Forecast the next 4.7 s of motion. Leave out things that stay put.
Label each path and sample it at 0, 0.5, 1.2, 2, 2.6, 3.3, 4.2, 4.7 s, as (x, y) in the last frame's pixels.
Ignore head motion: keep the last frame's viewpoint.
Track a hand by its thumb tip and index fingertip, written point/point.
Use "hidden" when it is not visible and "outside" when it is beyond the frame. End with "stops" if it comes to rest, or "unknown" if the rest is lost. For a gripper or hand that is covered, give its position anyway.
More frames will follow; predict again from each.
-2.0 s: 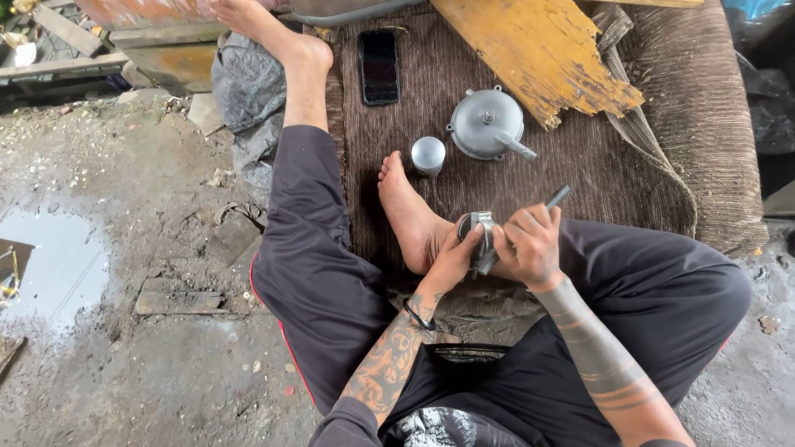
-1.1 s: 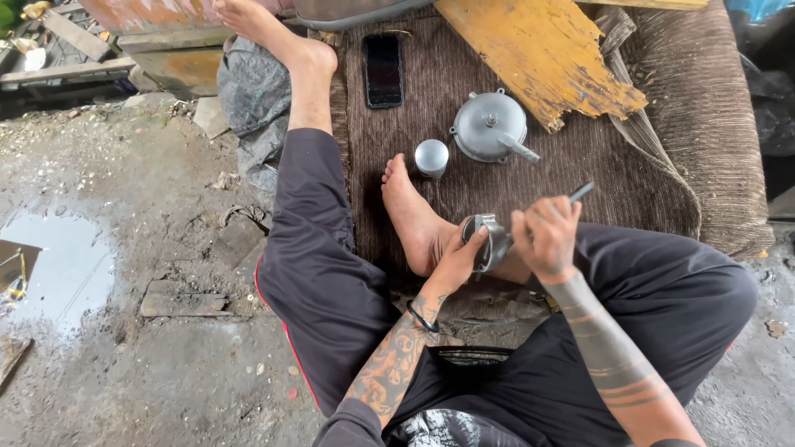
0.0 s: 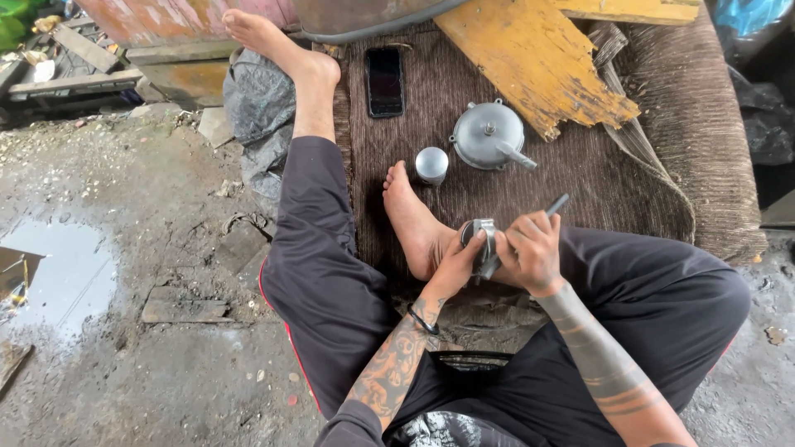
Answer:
long gray metal file: (527, 235) (544, 218) (543, 220) (531, 230) (530, 230) (530, 231) (537, 226) (546, 222)
right hand: (495, 227)/(509, 251) (517, 208)/(526, 231) (518, 207)/(529, 233) (499, 224)/(513, 245) (503, 223)/(514, 245) (499, 227)/(511, 248) (507, 219)/(520, 241) (520, 208)/(528, 233)

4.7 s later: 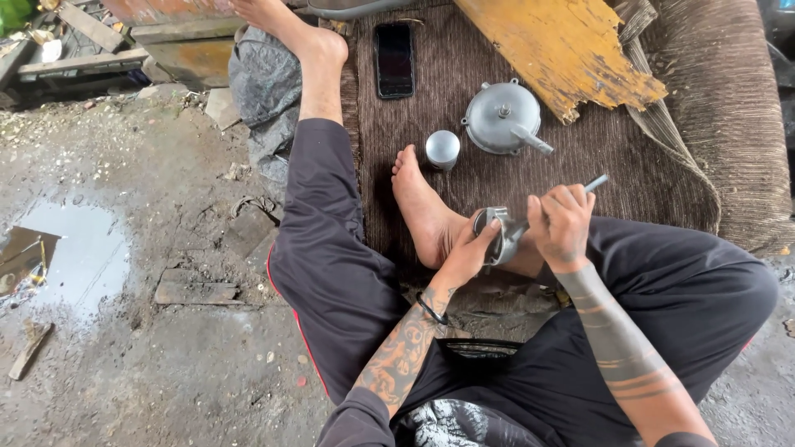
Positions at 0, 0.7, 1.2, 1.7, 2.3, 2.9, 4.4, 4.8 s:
long gray metal file: (558, 209) (553, 208) (541, 217) (555, 208) (555, 207) (551, 214) (540, 223) (543, 219)
right hand: (531, 194)/(538, 219) (522, 196)/(531, 220) (510, 206)/(521, 228) (522, 197)/(532, 221) (528, 195)/(539, 221) (523, 202)/(533, 228) (508, 217)/(521, 240) (513, 211)/(521, 234)

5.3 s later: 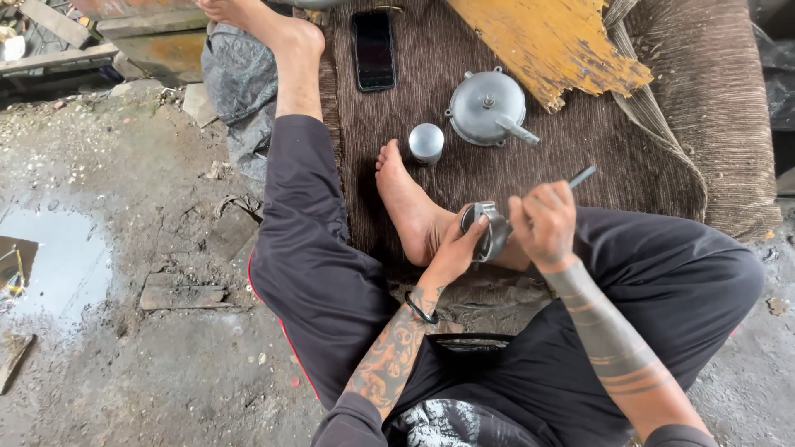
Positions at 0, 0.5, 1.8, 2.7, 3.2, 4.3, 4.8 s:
long gray metal file: (547, 202) (539, 206) (542, 204) (531, 213) (538, 201) (540, 199) (531, 209)
right hand: (515, 195)/(523, 220) (506, 198)/(516, 223) (512, 196)/(523, 220) (494, 210)/(512, 233) (507, 193)/(516, 218) (517, 187)/(520, 209) (503, 200)/(510, 222)

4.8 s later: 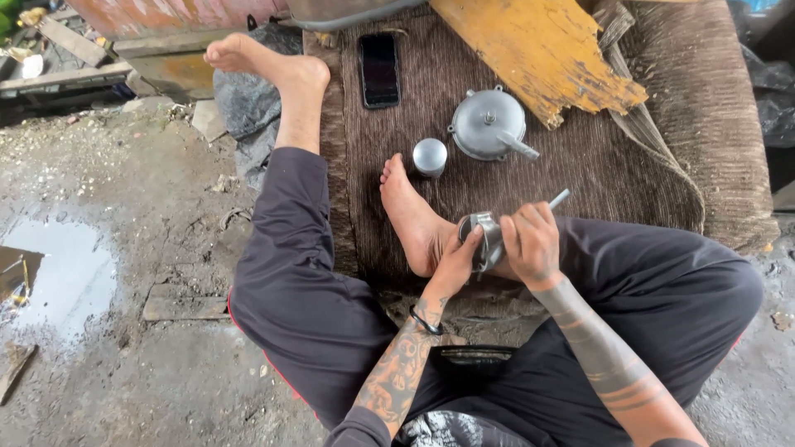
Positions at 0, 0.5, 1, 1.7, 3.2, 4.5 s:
small rounded metal casting: (482, 241) (483, 246) (487, 250) (487, 255) (485, 285) (487, 273)
long gray metal file: (529, 223) (535, 220) (541, 213) (537, 211) (541, 224) (549, 232)
left hand: (484, 223)/(489, 211) (486, 233)/(491, 226) (498, 240)/(493, 230) (482, 237)/(488, 225) (480, 255)/(505, 277) (486, 262)/(495, 259)
right hand: (501, 215)/(508, 236) (512, 206)/(516, 232) (516, 197)/(521, 225) (508, 197)/(521, 224) (506, 227)/(532, 250) (523, 220)/(527, 245)

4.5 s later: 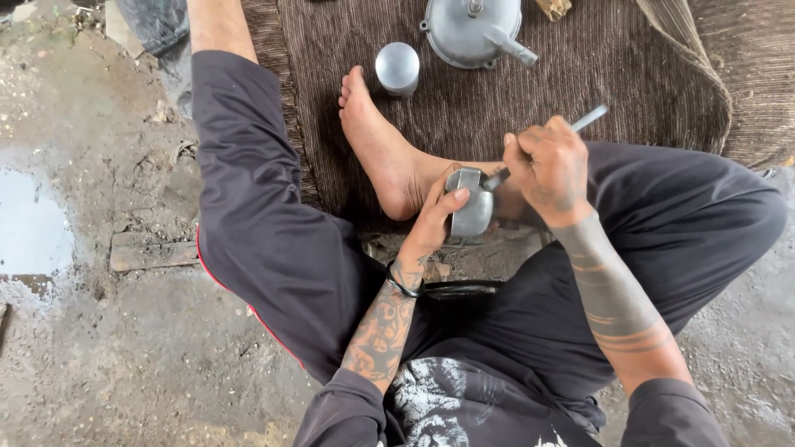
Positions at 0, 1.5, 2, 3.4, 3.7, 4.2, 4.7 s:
small rounded metal casting: (470, 204) (469, 226) (464, 214) (470, 182) stops
long gray metal file: (544, 147) (558, 140) (533, 163) (544, 128) (543, 130) (540, 137) (518, 156)
left hand: (468, 192)/(479, 186) (460, 180)/(495, 224) (449, 173)/(483, 192) (476, 151)/(473, 140) (479, 160)/(480, 147) stops
right hand: (513, 134)/(518, 164) (519, 131)/(543, 164) (488, 166)/(507, 195) (511, 115)/(522, 141) (509, 122)/(520, 149) (503, 132)/(512, 155) (484, 167)/(498, 176)

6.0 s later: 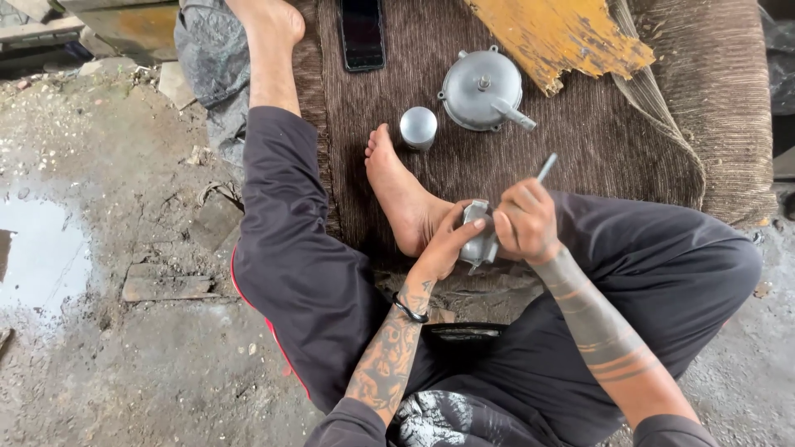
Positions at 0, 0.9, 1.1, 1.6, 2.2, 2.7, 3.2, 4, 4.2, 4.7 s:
long gray metal file: (522, 206) (519, 192) (520, 195) (532, 193) (529, 190) (527, 194) (532, 195) (524, 194) stops
left hand: (487, 220)/(485, 201) (479, 219)/(488, 201) (479, 215)/(490, 200) (475, 204)/(484, 199) (481, 210)/(488, 203) (486, 210)/(490, 200) (486, 204)/(487, 196) (483, 208)/(488, 200) stops
right hand: (490, 212)/(499, 223) (494, 184)/(508, 207) (495, 183)/(511, 209) (504, 180)/(519, 206) (499, 182)/(517, 205) (496, 187)/(516, 209) (498, 188)/(517, 209) (502, 182)/(514, 206) (497, 188)/(507, 214) (487, 196)/(504, 219)

